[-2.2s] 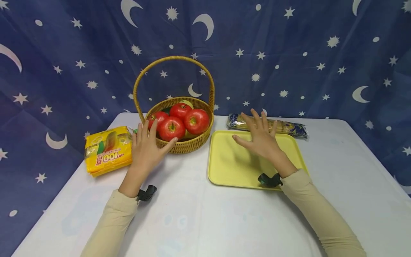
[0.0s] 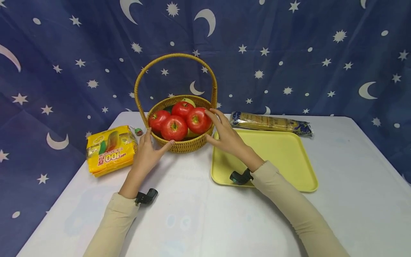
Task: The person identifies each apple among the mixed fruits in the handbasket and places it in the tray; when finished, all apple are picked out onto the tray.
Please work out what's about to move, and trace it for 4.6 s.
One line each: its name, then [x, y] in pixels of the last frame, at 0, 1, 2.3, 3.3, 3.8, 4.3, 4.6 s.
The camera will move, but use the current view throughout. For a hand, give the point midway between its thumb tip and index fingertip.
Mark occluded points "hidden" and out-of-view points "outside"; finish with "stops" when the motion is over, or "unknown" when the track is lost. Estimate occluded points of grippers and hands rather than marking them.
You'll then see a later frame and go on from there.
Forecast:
right hand: [204, 123] [197, 121] [195, 119] [198, 120] [200, 120] [201, 120] [203, 121]

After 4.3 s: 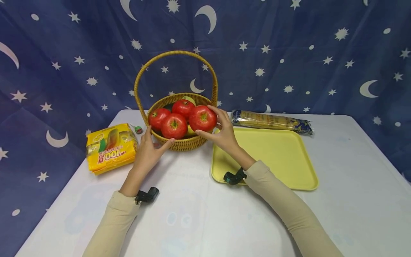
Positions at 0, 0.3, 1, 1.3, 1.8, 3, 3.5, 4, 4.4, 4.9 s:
red apple: [203, 119] [203, 120] [207, 121] [207, 121] [209, 121] [210, 123] [213, 123] [215, 121] [218, 120] [223, 118]
right hand: [202, 118] [203, 119] [206, 119] [207, 119] [209, 119] [209, 120] [211, 119] [214, 118] [217, 118] [221, 115]

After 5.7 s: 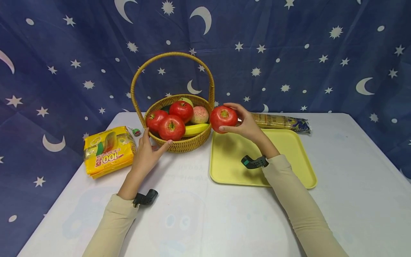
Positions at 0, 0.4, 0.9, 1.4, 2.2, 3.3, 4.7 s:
red apple: [223, 119] [224, 121] [225, 123] [226, 125] [225, 131] stops
right hand: [222, 116] [223, 118] [224, 120] [224, 122] [223, 127] [225, 129] [226, 122]

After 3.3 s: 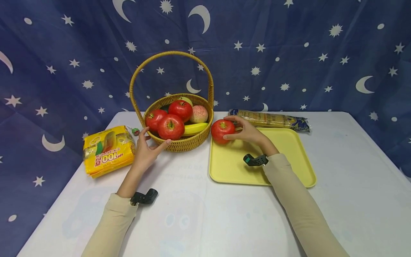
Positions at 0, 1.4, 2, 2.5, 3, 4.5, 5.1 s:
right hand: [224, 128] [225, 121] [225, 115] [223, 113] [212, 118] [196, 130] [185, 131]

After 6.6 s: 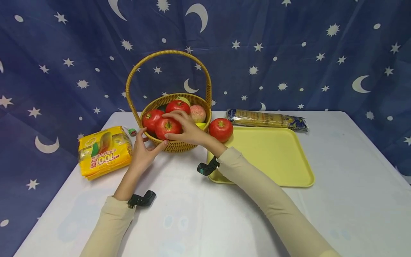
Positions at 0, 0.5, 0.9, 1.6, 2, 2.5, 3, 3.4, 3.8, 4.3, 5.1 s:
red apple: [168, 128] [168, 128] [170, 128] [170, 127] [170, 125] [170, 126] [170, 126] [172, 128] [174, 130] [177, 132] [183, 129]
right hand: [164, 127] [163, 127] [166, 128] [169, 126] [170, 124] [170, 123] [169, 124] [172, 125] [174, 128] [178, 130] [184, 127]

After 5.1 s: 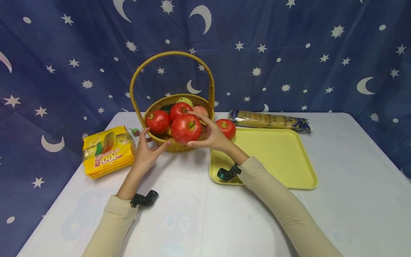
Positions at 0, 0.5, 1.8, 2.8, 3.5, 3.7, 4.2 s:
red apple: [186, 129] [194, 128] [213, 127] [227, 125] [235, 121] [237, 121] [241, 120]
right hand: [187, 128] [195, 126] [214, 124] [228, 122] [236, 118] [238, 117] [243, 118]

